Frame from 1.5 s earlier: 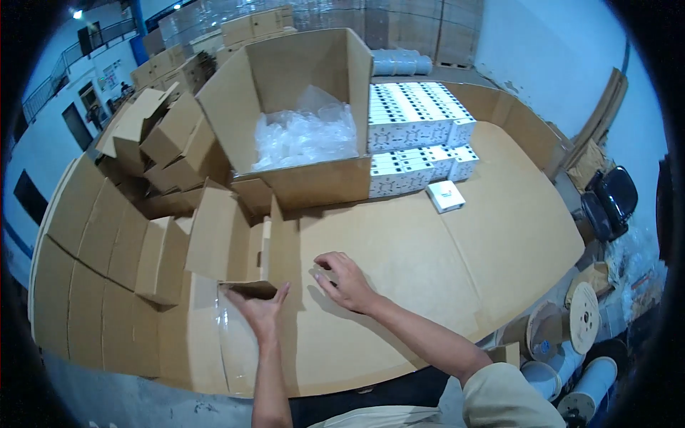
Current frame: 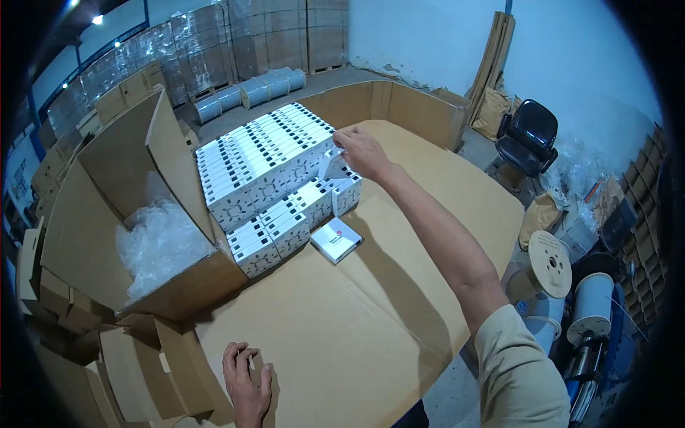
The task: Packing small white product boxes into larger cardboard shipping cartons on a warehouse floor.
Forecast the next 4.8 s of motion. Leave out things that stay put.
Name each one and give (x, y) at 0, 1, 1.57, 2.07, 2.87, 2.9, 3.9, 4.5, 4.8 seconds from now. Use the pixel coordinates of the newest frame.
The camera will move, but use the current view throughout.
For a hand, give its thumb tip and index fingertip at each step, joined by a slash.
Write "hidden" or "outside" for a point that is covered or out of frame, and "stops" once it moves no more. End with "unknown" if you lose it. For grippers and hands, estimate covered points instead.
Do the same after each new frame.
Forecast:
small white product box: (334, 163) (266, 314) (225, 342) (234, 341) (226, 347) stops
clear plastic bag: hidden hidden hidden hidden hidden hidden (176, 233) (142, 211) (120, 191)
left hand: (268, 370)/(254, 355) (247, 357)/(237, 343) (227, 350)/(203, 331) (231, 353)/(216, 337) (138, 257)/(134, 245) (132, 241)/(130, 230) (177, 228)/(173, 229) (133, 197)/(134, 196) (102, 185)/(104, 185)
right hand: (346, 151)/(336, 143) (294, 300)/(275, 289) (256, 341)/(251, 321) (263, 336)/(256, 321) (285, 332)/(268, 312) (285, 333)/(268, 313) (293, 340)/(276, 323) (289, 338)/(273, 324) (286, 336)/(271, 320)

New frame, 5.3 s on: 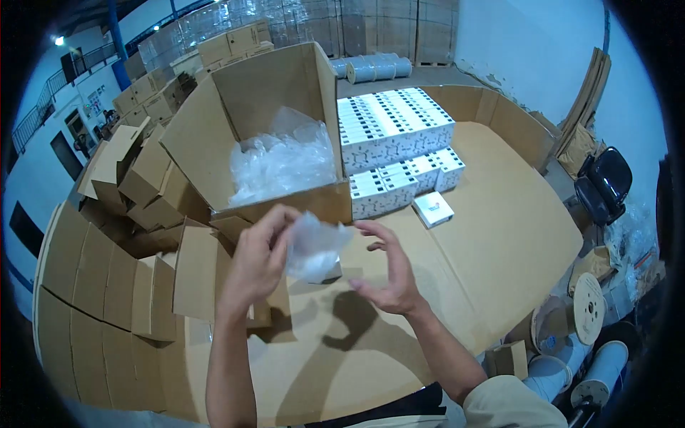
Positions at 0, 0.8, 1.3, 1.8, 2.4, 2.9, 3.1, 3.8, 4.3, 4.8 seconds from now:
clear plastic bag: (315, 247) (314, 293) (325, 303) (322, 306) (327, 312) (331, 312) (329, 312) (332, 313) (331, 320) (319, 311)
left hand: (294, 228)/(297, 221) (290, 291)/(299, 298) (304, 301)/(306, 304) (286, 292)/(294, 292) (295, 295)/(303, 296) (337, 310)/(309, 290) (336, 311)/(309, 292) (334, 311)/(309, 293) (338, 317)/(317, 299) (337, 326)/(324, 303)
right hand: (356, 267)/(364, 228) (337, 292)/(344, 296) (366, 268)/(362, 263) (343, 288)/(344, 296) (348, 280)/(344, 282) (346, 281)/(346, 282) (352, 276)/(355, 265) (344, 299)/(343, 291) (342, 313)/(340, 305) (328, 323)/(320, 311)

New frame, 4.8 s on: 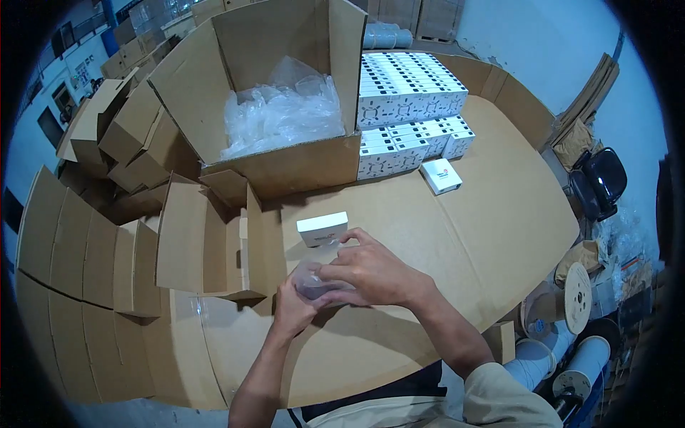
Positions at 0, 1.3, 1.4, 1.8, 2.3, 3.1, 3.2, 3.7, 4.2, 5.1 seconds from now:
small white product box: (322, 229) (332, 227) (334, 226) (353, 200) (336, 206) (334, 219) (335, 219) (333, 228) (324, 243) (318, 247)
clear plastic bag: (319, 278) (321, 272) (321, 272) (325, 273) (326, 276) (323, 273) (322, 273) (325, 272) (325, 270) (322, 256)
left hand: (337, 295)/(322, 269) (334, 290)/(313, 269) (335, 290)/(314, 270) (337, 294)/(316, 271) (337, 293)/(316, 270) (334, 289)/(312, 267) (333, 288)/(311, 266) (333, 287)/(313, 266) (333, 286)/(312, 263) (313, 246)/(307, 243)
right hand: (330, 293)/(323, 279) (354, 232)/(349, 210) (355, 230)/(351, 208) (372, 218)/(386, 200) (357, 226)/(373, 208) (358, 231)/(370, 211) (358, 231)/(369, 210) (356, 231)/(366, 211) (346, 236)/(350, 218) (349, 215)/(344, 208)

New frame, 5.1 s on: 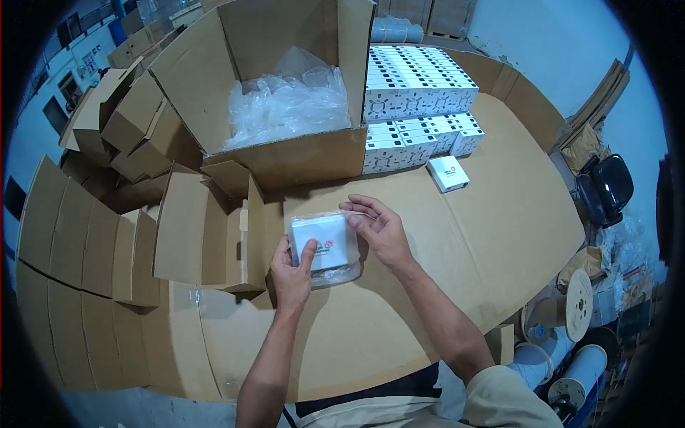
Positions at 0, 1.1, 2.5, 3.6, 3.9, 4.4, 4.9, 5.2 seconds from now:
small white product box: (320, 242) (332, 246) (330, 246) (331, 245) (332, 245) (337, 245) (330, 249) (330, 240)
left hand: (314, 241)/(308, 237) (290, 240)/(309, 232) (312, 237)/(304, 237) (312, 236)/(295, 229) (320, 254)/(305, 252) (331, 253)/(327, 243) (331, 253)/(315, 235) (330, 261)/(302, 233)
right hand: (352, 211)/(347, 203) (357, 215)/(341, 214) (345, 233)/(350, 226) (348, 247)/(342, 230) (348, 245)/(343, 231) (348, 247)/(343, 231) (353, 244)/(343, 230) (352, 240)/(341, 225)

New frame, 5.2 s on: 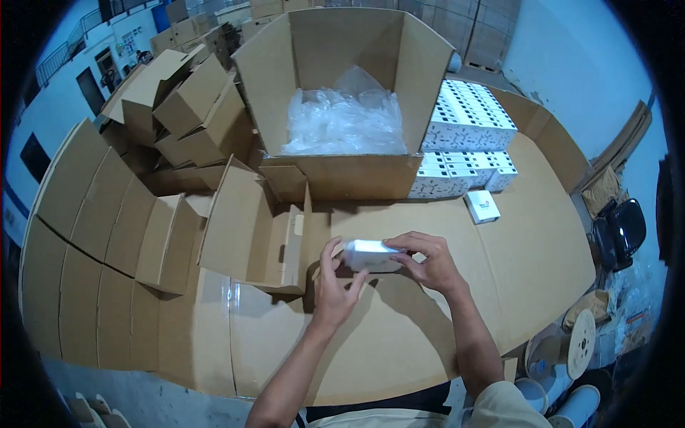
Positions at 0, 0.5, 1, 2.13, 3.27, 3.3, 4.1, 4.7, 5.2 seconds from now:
small white product box: (374, 255) (290, 178) (284, 180) (285, 177) (288, 195) (289, 195) (284, 190) stops
clear plastic bag: (370, 255) (287, 178) (281, 179) (282, 176) (285, 194) (287, 195) (283, 189) stops
left hand: (369, 274)/(346, 245) (356, 315)/(349, 295) (360, 315)/(354, 294) (359, 314)/(354, 299) (358, 313)/(352, 299) (358, 313)/(352, 299) (345, 308)/(342, 294) (370, 264)/(370, 249) (375, 257)/(374, 241)
right hand: (394, 257)/(387, 243) (324, 186)/(322, 171) (315, 183)/(307, 169) (318, 185)/(302, 166) (307, 189)/(301, 181) (306, 189)/(302, 182) (340, 208)/(335, 182) (462, 186)/(464, 163) (435, 196)/(432, 168)

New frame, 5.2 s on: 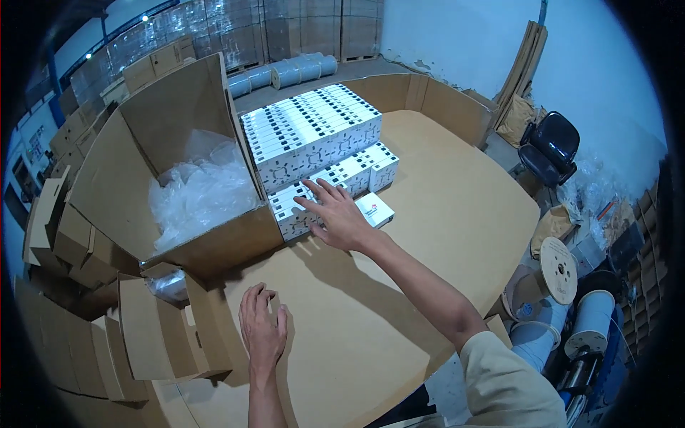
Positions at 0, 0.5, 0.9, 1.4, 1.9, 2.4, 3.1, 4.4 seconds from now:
small white product box: (295, 224) (299, 227) (305, 245) (270, 301) (259, 291) (261, 297) (255, 301) (255, 301)
left hand: (280, 310)/(272, 296) (281, 310)/(272, 297) (279, 306)/(270, 292) (244, 297)/(254, 298) (251, 307)/(239, 289) (253, 313)/(241, 297) (233, 303)/(206, 285) (153, 176)/(153, 187)
right hand: (314, 226)/(299, 200) (318, 239)/(302, 220) (329, 249)/(316, 237) (293, 300)/(277, 288) (286, 293)/(282, 270) (288, 297)/(281, 277) (307, 303)/(296, 277) (316, 304)/(306, 284)

